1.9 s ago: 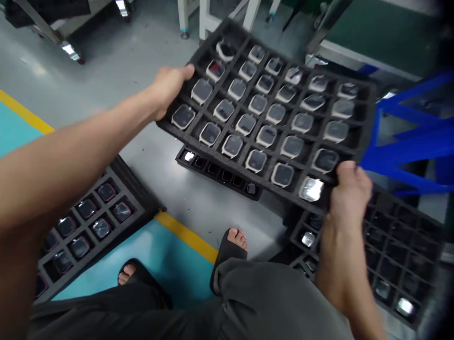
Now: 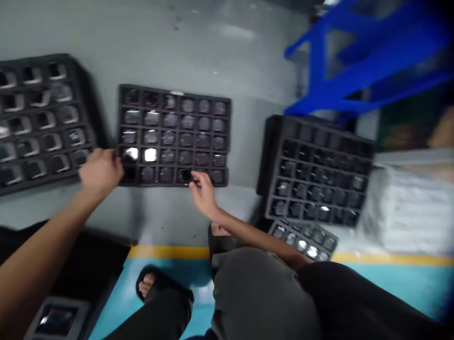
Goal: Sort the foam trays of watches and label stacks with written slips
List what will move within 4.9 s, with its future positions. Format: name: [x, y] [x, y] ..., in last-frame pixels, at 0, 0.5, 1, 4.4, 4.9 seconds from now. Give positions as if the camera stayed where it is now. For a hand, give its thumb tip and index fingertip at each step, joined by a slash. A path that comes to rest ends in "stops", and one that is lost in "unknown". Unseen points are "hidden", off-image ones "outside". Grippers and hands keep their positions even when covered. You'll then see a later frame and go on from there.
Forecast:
foam tray stack of pink-edged watches: [55, 318] [55, 318] [55, 318] [55, 318] [29, 328]
foam tray of dark watches: [321, 173] [321, 173] [321, 173] hidden [192, 170]
left hand: [124, 159]/[118, 152] [151, 133]/[130, 128] [210, 131]/[197, 119] [131, 190]/[124, 179] outside
right hand: [192, 185]/[190, 175] [282, 234]/[274, 229] [332, 228]/[329, 228] unknown

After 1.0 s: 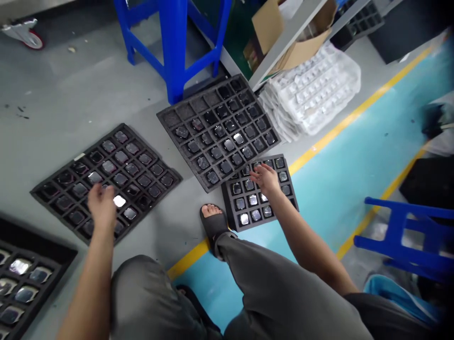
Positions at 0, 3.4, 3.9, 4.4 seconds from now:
foam tray of dark watches: [219, 132] hidden [118, 228] [118, 228]
left hand: [114, 187]/[102, 184] [81, 286]/[72, 282] outside outside

